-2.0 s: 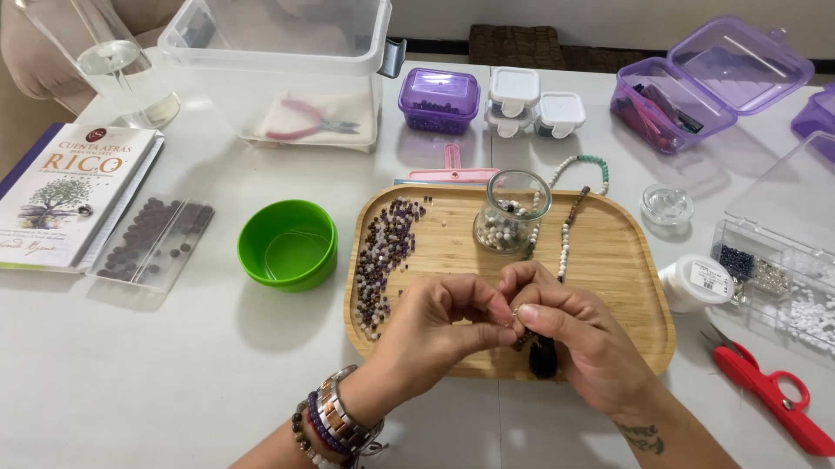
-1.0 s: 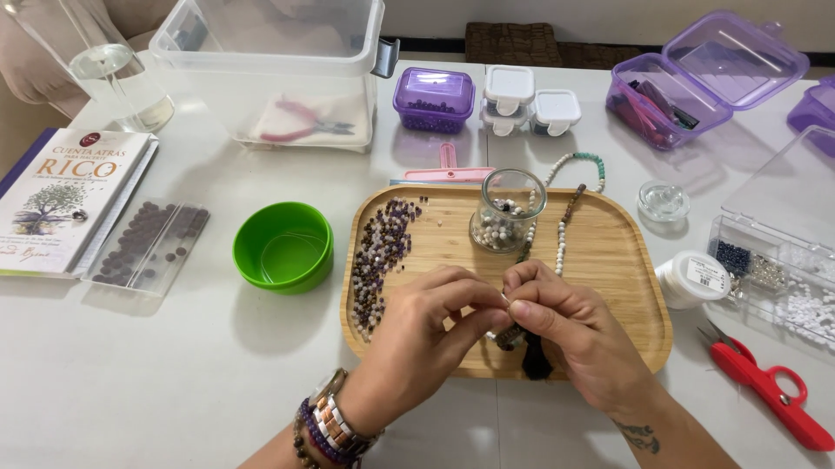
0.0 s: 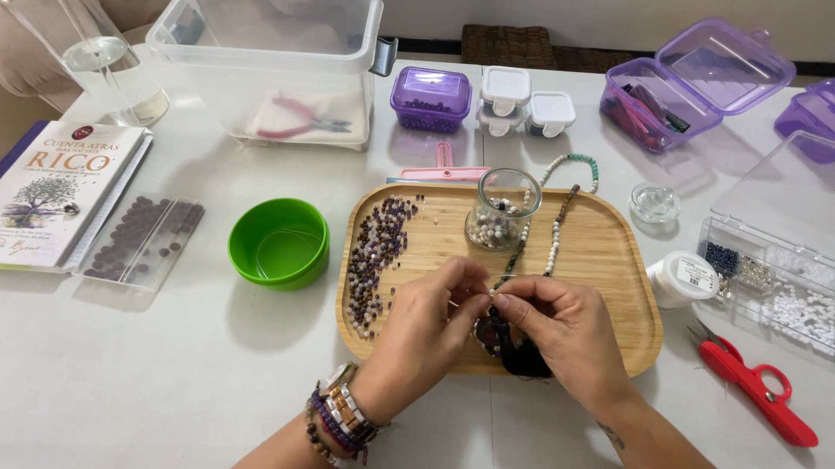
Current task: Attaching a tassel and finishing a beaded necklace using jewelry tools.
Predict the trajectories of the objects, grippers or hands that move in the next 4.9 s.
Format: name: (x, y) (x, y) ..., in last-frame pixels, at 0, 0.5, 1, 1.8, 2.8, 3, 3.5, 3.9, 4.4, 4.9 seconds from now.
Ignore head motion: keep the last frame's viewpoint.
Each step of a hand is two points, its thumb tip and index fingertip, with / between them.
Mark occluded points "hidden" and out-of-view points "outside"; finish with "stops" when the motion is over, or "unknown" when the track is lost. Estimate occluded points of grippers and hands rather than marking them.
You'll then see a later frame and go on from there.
beaded necklace with black tassel: (509, 326) (499, 325) (495, 328) (507, 331) (511, 323) (504, 329) (520, 330) stops
thin white thread: (492, 294) (480, 298) (478, 298) (473, 275) (481, 301) (482, 306) (500, 312) (502, 312) (497, 315) (507, 303)
left hand: (484, 302)/(485, 287) (474, 283)/(483, 275) (466, 275)/(464, 283) (435, 249)/(439, 242) (483, 288)/(475, 291) (481, 295)/(472, 276) (482, 300)/(482, 318) (496, 305)/(485, 310) (482, 298)/(475, 303) (502, 310)/(499, 302)
right hand: (496, 299)/(492, 301) (492, 300)/(486, 314) (487, 308)/(480, 319) (498, 301)/(481, 301) (490, 314)/(472, 307) (497, 308)/(484, 323) (509, 308)/(520, 338) (516, 313)/(522, 346) (514, 318)/(527, 350) (519, 306)/(521, 336)

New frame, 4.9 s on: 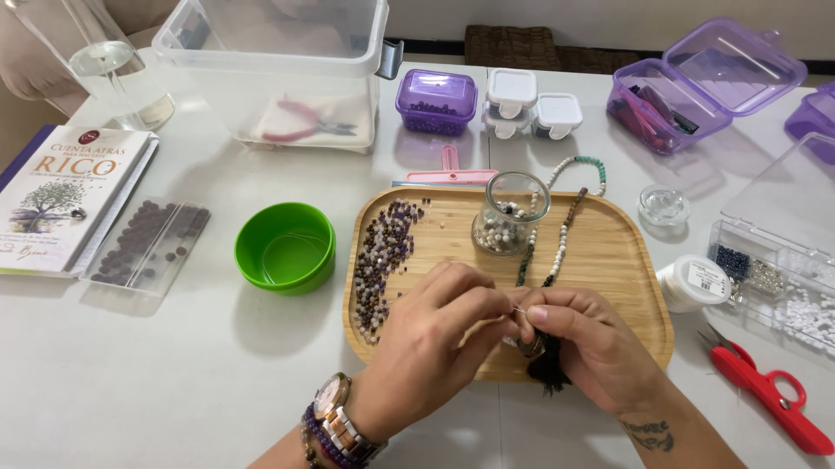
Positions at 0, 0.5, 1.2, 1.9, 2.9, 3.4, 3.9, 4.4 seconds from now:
beaded necklace with black tassel: (536, 336) (531, 337) (529, 339) (513, 336) (509, 338) (517, 343) (529, 344) (526, 338)
thin white thread: (518, 310) (515, 315) (511, 316) (494, 310) (490, 318) (500, 328) (512, 339) (510, 323)
left hand: (514, 318)/(510, 310) (509, 310)/(510, 298) (504, 304)/(496, 310) (482, 289)/(476, 304) (482, 291)/(491, 286) (495, 321)/(510, 302) (497, 310)/(495, 323) (505, 326)/(498, 313)
right hand: (530, 312)/(532, 342) (526, 315)/(524, 345) (523, 320)/(519, 347) (506, 323)/(503, 317) (511, 333)/(493, 322) (518, 329)/(524, 365) (522, 352)/(542, 395) (526, 320)/(530, 358)

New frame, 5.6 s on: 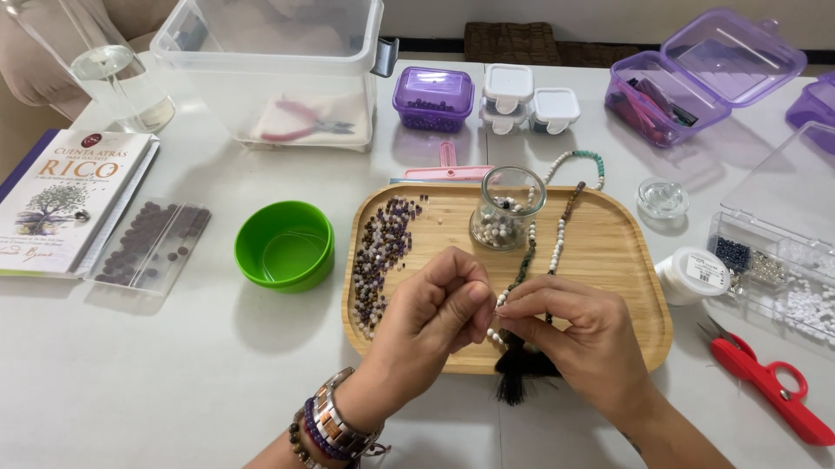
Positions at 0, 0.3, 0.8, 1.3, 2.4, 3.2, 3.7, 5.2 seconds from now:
thin white thread: (493, 305) (485, 299) (440, 284) hidden (482, 316) (492, 318) hidden (487, 316)
left hand: (484, 287)/(478, 302) (466, 274)/(460, 291) (380, 236)/(383, 248) (406, 246)/(407, 255) (477, 320)/(477, 317) (481, 322)/(479, 329) (488, 325)/(478, 328) (475, 319)/(472, 320)
right hand: (503, 320)/(499, 320) (501, 318)/(504, 321) (501, 315)/(505, 314) (494, 319)/(499, 322) (509, 336)/(498, 321) (512, 332)/(497, 324) (512, 328)/(499, 332) (503, 325)/(500, 309)

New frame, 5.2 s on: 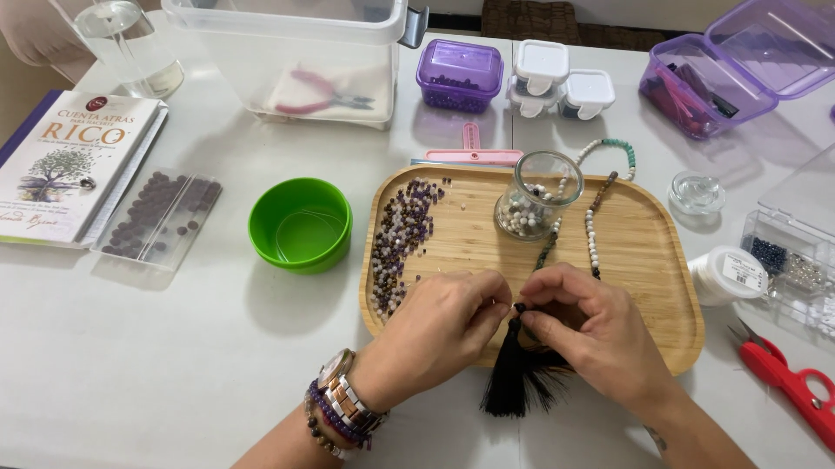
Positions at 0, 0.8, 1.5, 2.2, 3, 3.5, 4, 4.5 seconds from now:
beaded necklace with black tassel: (527, 313) (530, 316) (533, 319) (533, 321) (534, 313) (546, 304) stops
red thread snips: (792, 384) (792, 384) (792, 384) (792, 384) (792, 384) (792, 384) (792, 384) (768, 364)
thin white thread: (510, 307) (513, 307) (521, 310) (520, 312) (498, 305) (504, 312) (478, 317) hidden
left hand: (499, 310)/(496, 312) (506, 306)/(499, 308) (515, 309)/(508, 316) (513, 309)/(503, 315) (479, 298)/(473, 305) (485, 307)/(482, 300) (403, 222)/(403, 218) (503, 308)/(491, 319)
right hand: (526, 318)/(523, 301) (528, 312)/(515, 311) (528, 316)/(523, 325) (531, 319)/(531, 326) (538, 335)/(530, 307) (566, 300)/(555, 289) (603, 275)/(597, 268) (727, 375)/(774, 341)

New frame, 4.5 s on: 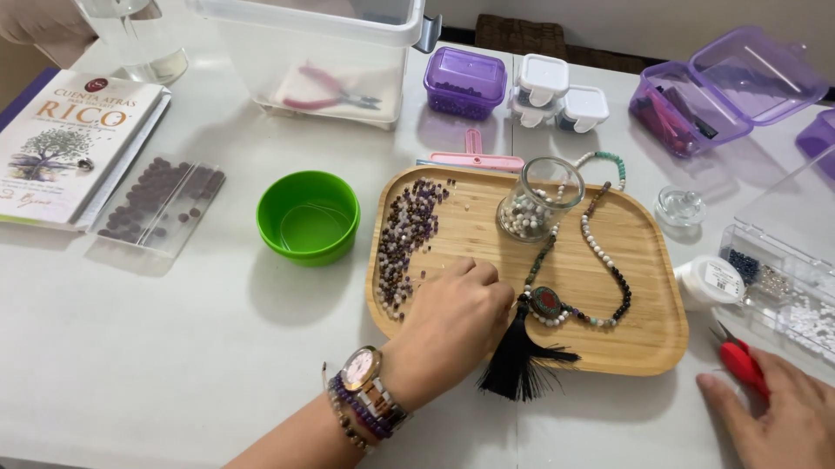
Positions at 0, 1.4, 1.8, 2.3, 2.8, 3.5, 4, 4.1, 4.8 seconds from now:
beaded necklace with black tassel: (545, 304) (524, 302) (524, 299) (526, 301) (528, 293) (522, 285) (523, 303) (523, 303) (526, 312)
red thread snips: (744, 365) (522, 312) (524, 312) (596, 328) (521, 311) (527, 314) (647, 335) (746, 372) (796, 429)
thin white thread: hidden hidden hidden hidden hidden (490, 295) (442, 280) (433, 278) (376, 261)
left hand: (505, 304)/(492, 315) (485, 298)/(494, 299) (487, 299)/(495, 301) (488, 278)/(484, 291) (496, 283)/(489, 292) (487, 275)/(480, 282) (455, 244)/(456, 259) (423, 233)/(425, 250) (488, 300)/(497, 296)
right hand: (706, 375)/(747, 345) (536, 302)/(538, 297) (532, 312)/(538, 296) (581, 334)/(593, 296) (516, 301)/(528, 300) (512, 314)/(523, 294) (621, 348)/(629, 300) (714, 369)/(738, 337) (532, 334)/(505, 299)

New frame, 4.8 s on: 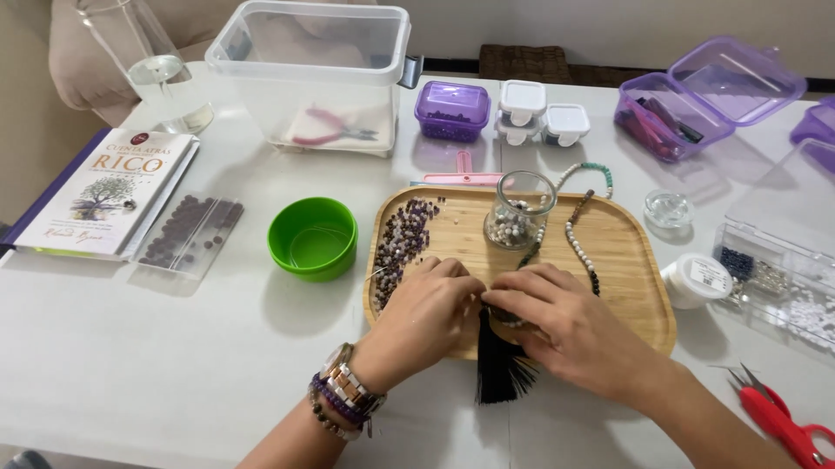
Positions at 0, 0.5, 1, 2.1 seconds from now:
beaded necklace with black tassel: (505, 310) (519, 303) (522, 299) (504, 296)
left hand: (473, 302)/(483, 299) (498, 313)/(494, 307) (499, 312)/(481, 315) (476, 293)/(461, 299)
right hand: (514, 332)/(486, 299) (519, 325)/(502, 269) (602, 237)/(600, 210) (604, 172)/(599, 172)

